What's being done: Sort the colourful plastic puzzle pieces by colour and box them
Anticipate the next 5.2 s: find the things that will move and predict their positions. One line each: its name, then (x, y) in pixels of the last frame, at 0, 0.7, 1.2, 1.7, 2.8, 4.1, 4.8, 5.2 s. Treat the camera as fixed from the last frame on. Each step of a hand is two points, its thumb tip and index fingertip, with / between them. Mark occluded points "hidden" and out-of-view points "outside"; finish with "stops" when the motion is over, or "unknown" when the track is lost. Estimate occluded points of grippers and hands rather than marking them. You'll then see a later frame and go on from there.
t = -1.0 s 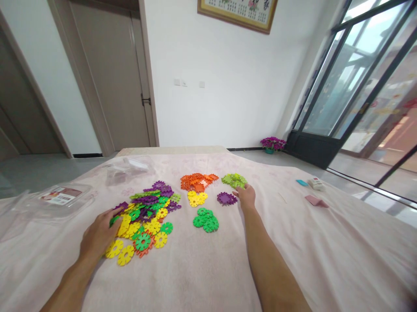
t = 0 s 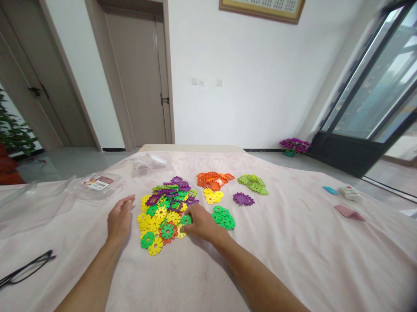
green flower-shaped piece: (186, 221) (196, 214) (218, 208) hidden hidden hidden hidden hidden
green flower-shaped piece: (167, 231) (167, 231) (167, 231) (167, 231) (167, 231) (167, 231) (171, 237) (194, 209)
left hand: (133, 201)/(135, 197) (140, 207)/(144, 204) stops
right hand: (182, 231)/(185, 216) (197, 210)/(196, 210) (222, 205)/(225, 209) (187, 221)/(190, 214) (189, 220)/(189, 218) (168, 241)/(167, 221) (167, 243)/(169, 234) (195, 213)/(191, 210)

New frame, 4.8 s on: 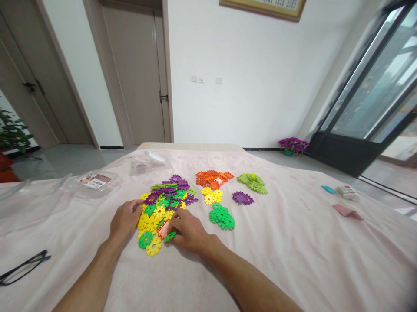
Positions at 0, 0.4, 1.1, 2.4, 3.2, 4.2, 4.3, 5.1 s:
green flower-shaped piece: (170, 237) (193, 208) hidden hidden hidden hidden hidden hidden
purple triangle piece: (191, 199) (191, 199) (191, 199) (191, 199) (189, 203) (239, 196) (238, 190) (228, 191)
left hand: (140, 205)/(143, 202) (141, 205)/(143, 203) (140, 205)/(143, 202) (140, 205)/(143, 202) (141, 205)/(144, 202) (143, 202)/(143, 195) (147, 203)/(146, 192) (192, 183)/(188, 175)
right hand: (166, 242)/(168, 233) (195, 212)/(190, 209) (184, 230)/(181, 214) (203, 196)/(200, 190) (193, 206)/(189, 205) (247, 188)/(243, 189) (249, 188)/(245, 187) (192, 211)/(187, 213)

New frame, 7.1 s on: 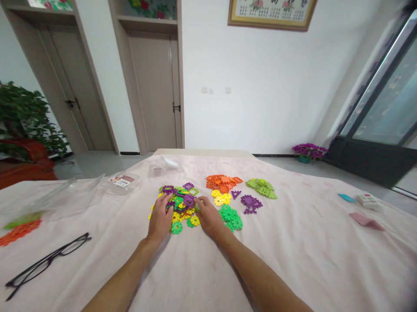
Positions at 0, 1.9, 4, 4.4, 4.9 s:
left hand: (171, 205)/(173, 194) (162, 205)/(163, 194) (169, 211)/(170, 202) stops

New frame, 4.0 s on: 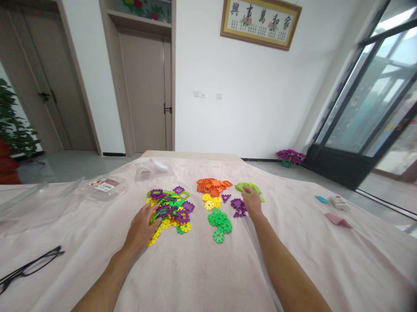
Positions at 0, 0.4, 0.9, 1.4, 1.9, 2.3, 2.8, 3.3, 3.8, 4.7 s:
purple triangle piece: (239, 213) (239, 213) (239, 213) (239, 213) (239, 213) (232, 219) (236, 218) (240, 217) (244, 216) (244, 216)
small purple piece: (188, 206) (187, 206) (191, 208) (191, 213) (228, 201) hidden hidden hidden hidden hidden
purple toothed ring piece: (182, 216) (182, 216) (182, 216) (182, 216) (182, 216) (182, 216) (182, 216) (182, 216) (187, 219) (244, 202)

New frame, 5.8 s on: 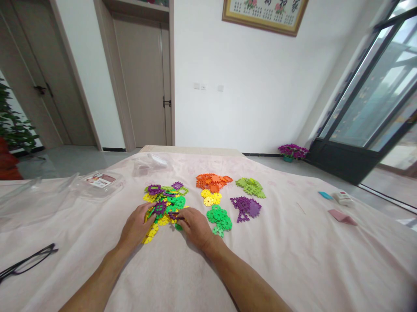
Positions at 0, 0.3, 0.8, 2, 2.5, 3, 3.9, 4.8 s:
purple square frame piece: (175, 218) (200, 199) (235, 200) (240, 200) stops
yellow flower-shaped piece: (182, 225) (182, 225) (182, 225) (182, 225) (182, 225) (182, 225) (208, 200) hidden
yellow flower-shaped piece: hidden (187, 210) (187, 210) (187, 210) (187, 210) (187, 210) (187, 210) (196, 210)
right hand: (179, 221)/(176, 219) (206, 197)/(202, 193) (238, 198)/(236, 195) (203, 225)/(207, 215) (213, 216)/(214, 214) (180, 230)/(185, 223) (213, 202)/(206, 196) (198, 210)/(195, 208)

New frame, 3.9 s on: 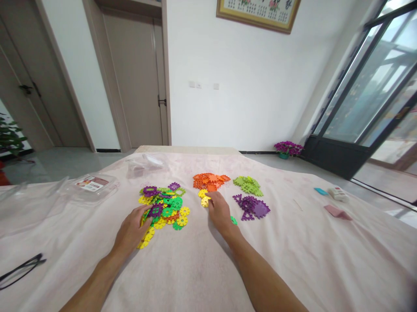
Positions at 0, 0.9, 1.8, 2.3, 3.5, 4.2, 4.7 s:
yellow flower-shaped piece: (184, 211) (194, 211) hidden hidden hidden hidden hidden
yellow flower-shaped piece: (182, 220) (182, 220) (181, 221) (194, 209) (202, 202) hidden hidden
right hand: (210, 202)/(204, 196) (196, 211)/(192, 210) (181, 228)/(181, 222) (197, 208)/(197, 214) (198, 212)/(198, 216) (180, 216)/(180, 218) (177, 215)/(177, 213)

